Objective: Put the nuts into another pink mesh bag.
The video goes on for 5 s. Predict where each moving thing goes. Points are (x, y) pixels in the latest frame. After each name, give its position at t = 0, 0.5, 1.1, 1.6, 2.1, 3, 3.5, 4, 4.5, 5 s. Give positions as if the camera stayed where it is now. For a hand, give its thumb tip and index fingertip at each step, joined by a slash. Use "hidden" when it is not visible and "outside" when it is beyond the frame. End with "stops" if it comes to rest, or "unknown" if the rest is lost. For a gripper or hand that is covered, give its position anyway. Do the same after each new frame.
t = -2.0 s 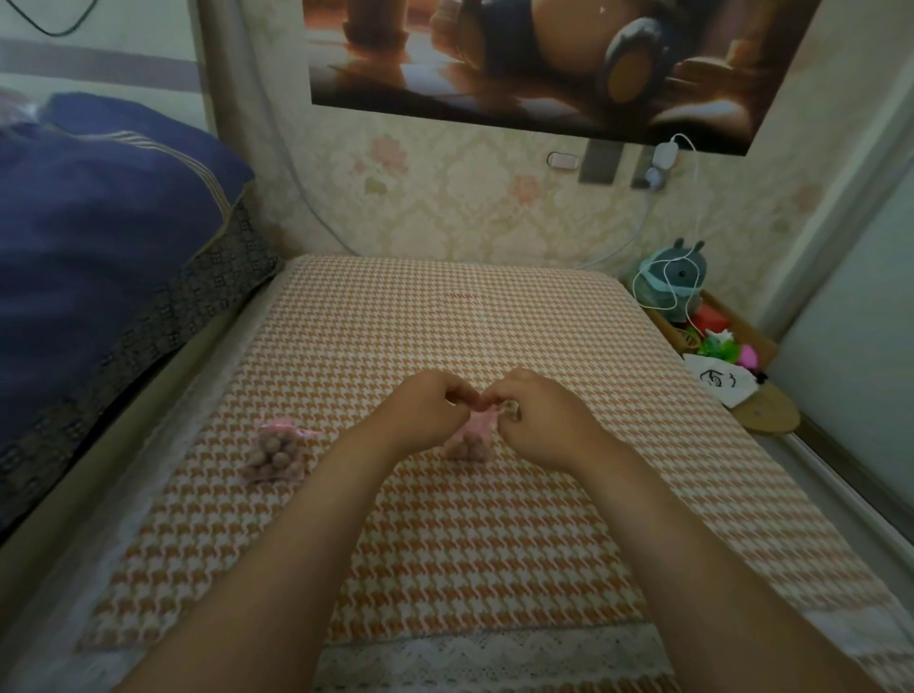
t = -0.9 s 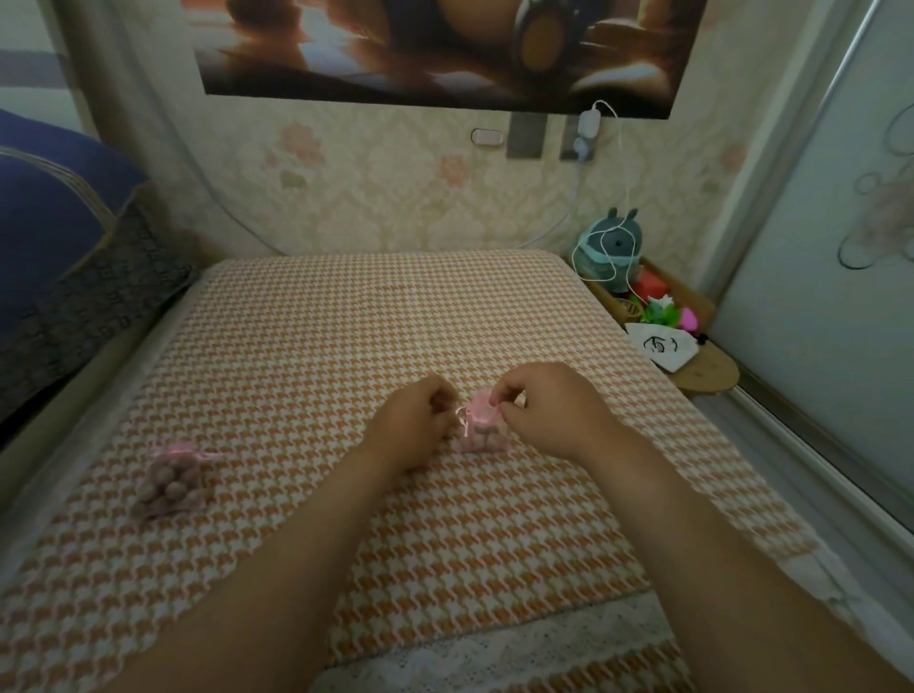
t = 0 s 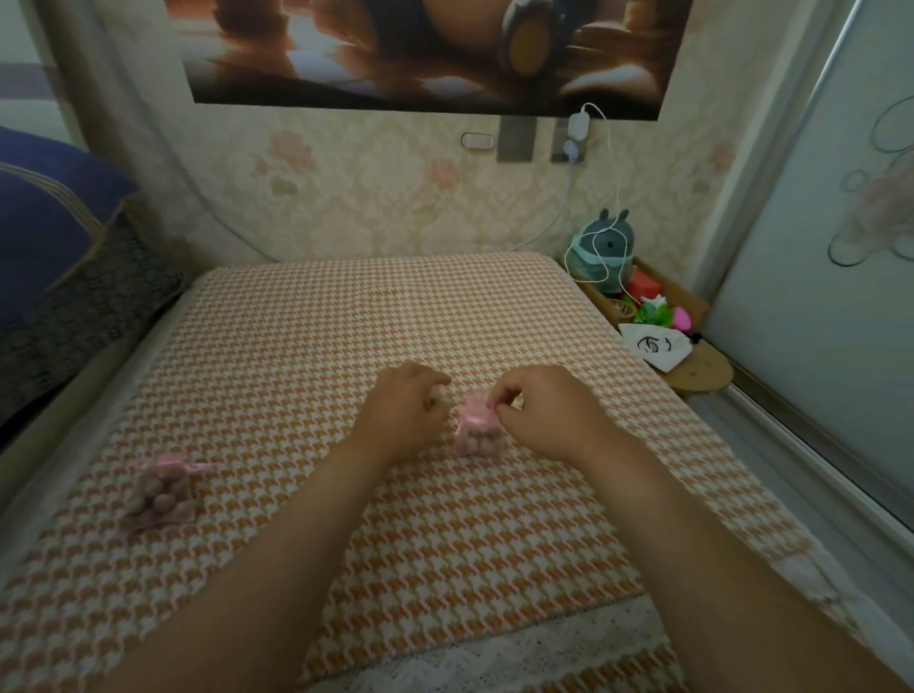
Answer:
pink mesh bag of nuts: (478, 427) (454, 420) (349, 458) (356, 463) (372, 467) (354, 465) (369, 467) (349, 465) (216, 487) (198, 502)
left hand: (447, 401)/(447, 378) (428, 410)/(425, 404) (321, 459)/(324, 454) (353, 404)/(353, 392) (381, 422)/(381, 417) (299, 473)/(309, 468) (377, 419)/(382, 415) (340, 417)/(340, 438) (195, 455)/(217, 457) (176, 459)/(203, 452)
right hand: (500, 405)/(486, 405) (465, 394)/(451, 393) (358, 431)/(347, 432) (371, 431)/(359, 432) (394, 436)/(393, 442) (377, 442)/(363, 443) (392, 441)/(388, 444) (367, 433)/(357, 429) (285, 459)/(280, 452) (256, 469)/(265, 466)

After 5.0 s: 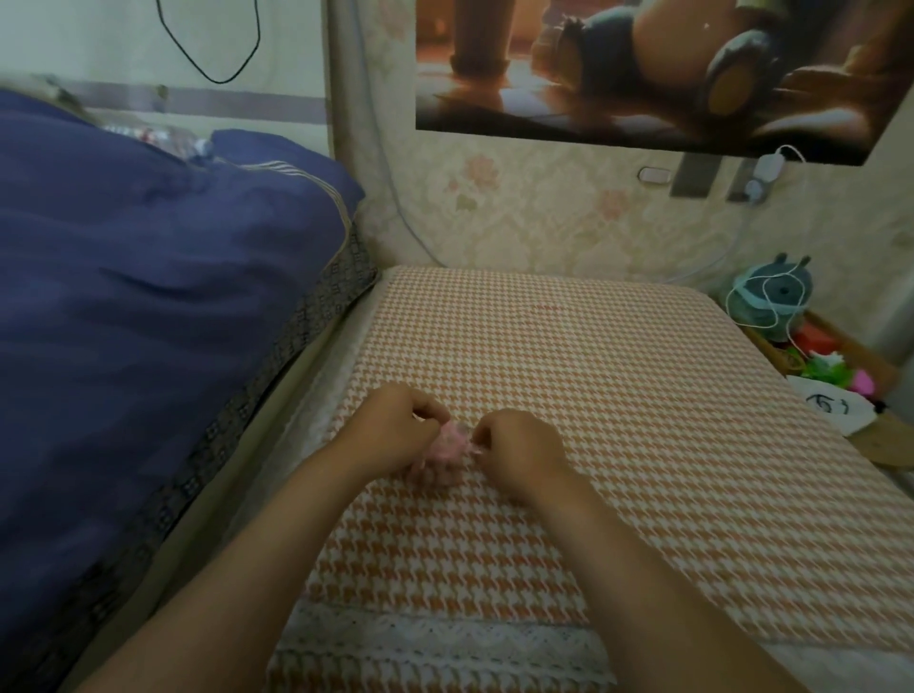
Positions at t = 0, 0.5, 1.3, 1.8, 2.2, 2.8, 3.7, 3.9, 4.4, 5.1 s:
right hand: (474, 440)/(475, 439) (434, 422)/(432, 416) (484, 431)/(482, 433) (440, 406)/(442, 400) (439, 408)/(434, 408) (481, 431)/(470, 432) (440, 411)/(432, 406) (470, 412)/(459, 405) (465, 437)/(451, 432) (433, 419)/(429, 411)

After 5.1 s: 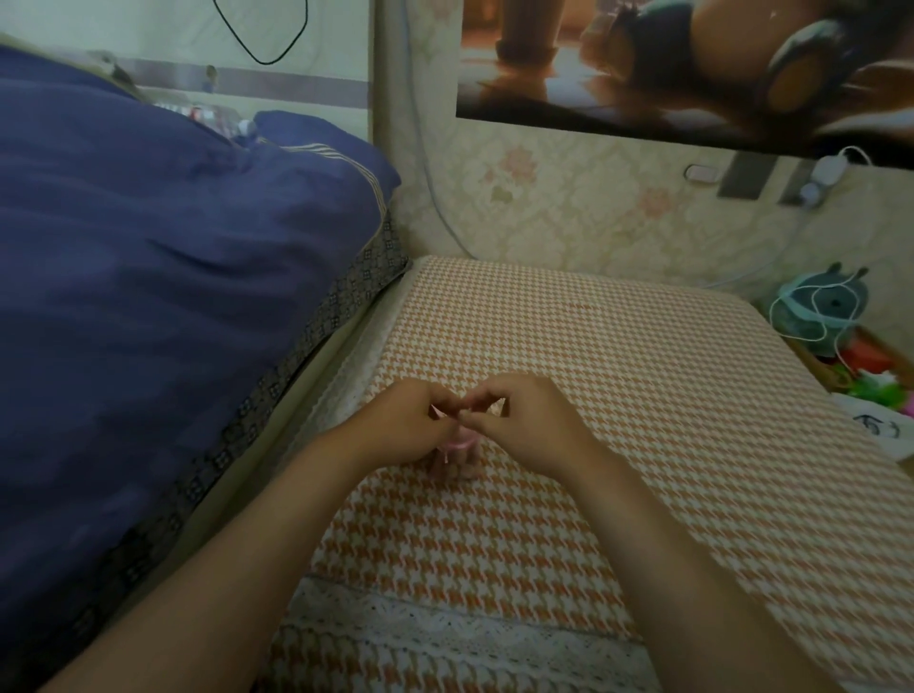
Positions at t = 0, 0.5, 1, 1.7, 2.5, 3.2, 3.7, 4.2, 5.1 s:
pink mesh bag of nuts: (458, 454) (476, 460) (548, 473) (554, 481) (551, 482) (532, 470) (538, 469) (535, 468) (530, 456)
left hand: (469, 422)/(474, 420) (499, 438)/(500, 426) (567, 468)/(550, 458) (565, 477)/(555, 479) (562, 479)/(546, 462) (483, 435)/(483, 460) (512, 422)/(516, 444) (502, 423)/(497, 438) (459, 406)/(461, 436)
right hand: (461, 411)/(457, 402) (494, 435)/(490, 435) (578, 460)/(571, 458) (559, 457)/(548, 451) (559, 465)/(558, 436) (584, 446)/(581, 452) (565, 424)/(561, 426) (577, 427)/(570, 434) (595, 446)/(587, 453)

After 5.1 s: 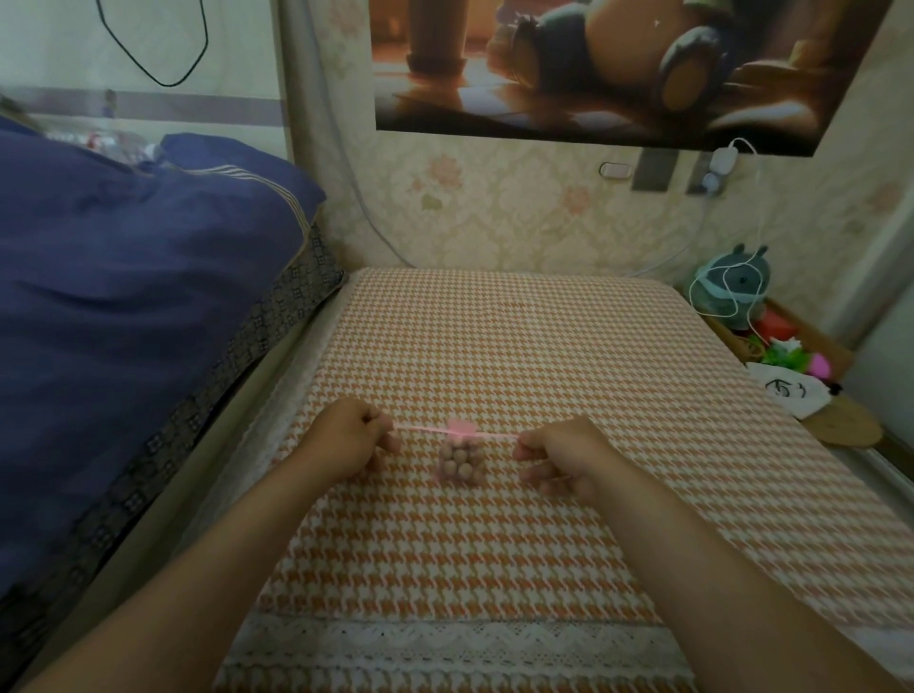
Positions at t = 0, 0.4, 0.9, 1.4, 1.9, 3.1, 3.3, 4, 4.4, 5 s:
pink mesh bag of nuts: (461, 457) (454, 455) (461, 507) (464, 515) (462, 513) (459, 495) (452, 498) (466, 494) (463, 500) (468, 507)
left hand: (387, 417)/(391, 446) (398, 401)/(425, 409) (472, 446)/(471, 470) (476, 451)/(482, 465) (471, 455)/(476, 451) (453, 475)/(429, 488) (452, 479)/(437, 487) (457, 460)/(463, 433) (461, 467)/(467, 460) (472, 469)/(473, 468)
right hand: (523, 440)/(517, 448) (515, 428)/(510, 430) (495, 436)/(492, 440) (482, 438)/(479, 453) (458, 470)/(470, 483) (463, 468)/(471, 475) (455, 493)/(451, 487) (467, 469)/(456, 469) (457, 472)/(458, 463) (468, 461)/(469, 461)

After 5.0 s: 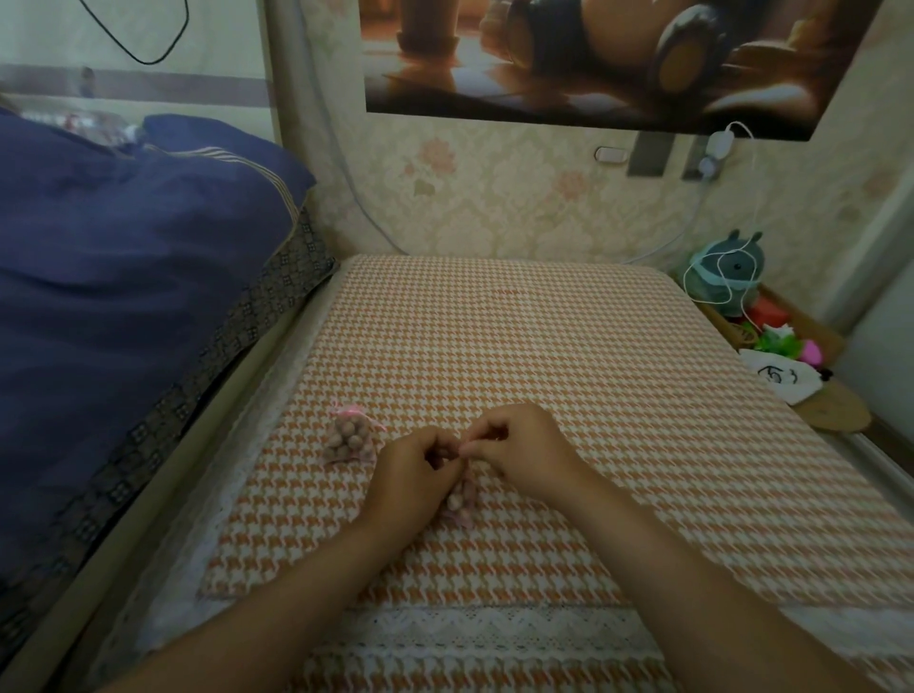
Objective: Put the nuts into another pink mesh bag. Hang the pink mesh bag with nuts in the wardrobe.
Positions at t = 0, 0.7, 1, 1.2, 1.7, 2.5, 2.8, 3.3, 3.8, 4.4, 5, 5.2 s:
pink mesh bag of nuts: (461, 494) (466, 496) (465, 497) (467, 483) (473, 462) (466, 461) (471, 457) (474, 454) (469, 451) (535, 455) (535, 437) (536, 428)
pink mesh bag of nuts: (348, 437) (348, 437) (348, 437) (348, 437) (348, 437) (348, 437) (348, 437) (348, 437) (420, 446) (500, 456) (498, 425) (499, 408)
left hand: (465, 456)/(466, 455) (465, 459)/(474, 455) (468, 456)/(473, 448) (482, 471)/(472, 436) (480, 469)/(475, 454) (432, 440)/(438, 454) (432, 446)/(442, 455) (435, 443)/(445, 451) (372, 432)/(377, 416) (491, 474)/(489, 406) (502, 451)/(500, 407) (503, 437)/(501, 397)
right hand: (461, 448)/(462, 448) (471, 464)/(474, 472) (473, 457)/(477, 471) (483, 458)/(483, 481) (476, 451)/(477, 474) (493, 444)/(484, 449) (493, 439)/(487, 445) (492, 430)/(486, 434) (451, 473)/(458, 418) (518, 470)/(523, 423) (523, 454)/(518, 411) (522, 438)/(520, 395)

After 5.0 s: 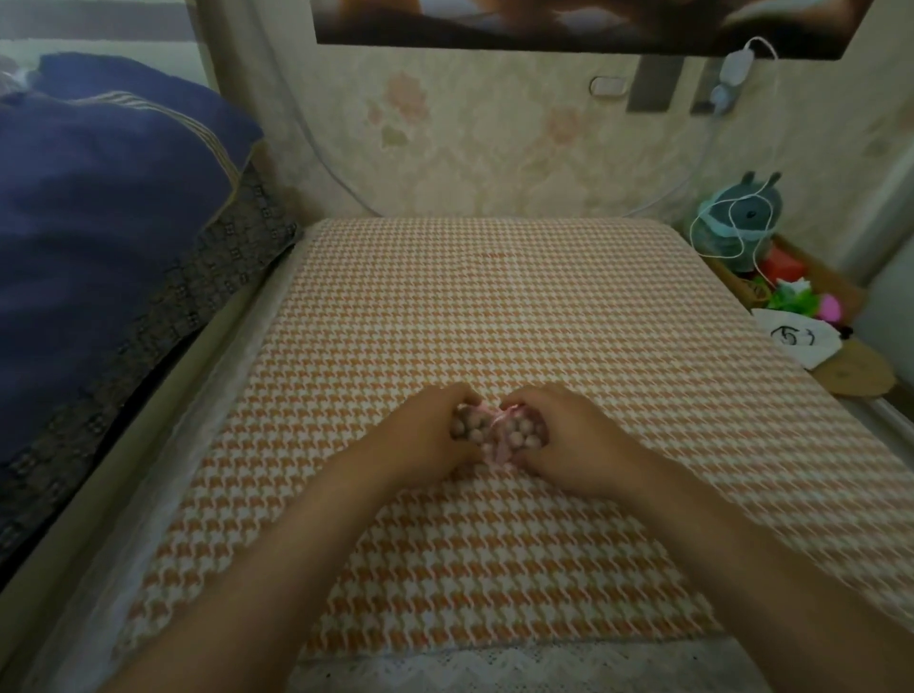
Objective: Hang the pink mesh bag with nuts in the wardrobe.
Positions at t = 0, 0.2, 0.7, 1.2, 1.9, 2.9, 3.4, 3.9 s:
pink mesh bag of nuts: (521, 432) (522, 421) (550, 400) outside hidden hidden hidden hidden
pink mesh bag of nuts: (473, 429) (473, 411) (499, 380) outside hidden hidden hidden hidden
left hand: (483, 451)/(480, 398) (484, 433)/(481, 385) (501, 425)/(504, 365) outside unknown
right hand: (507, 453)/(501, 401) (507, 433)/(503, 382) (531, 411)/(529, 369) outside unknown

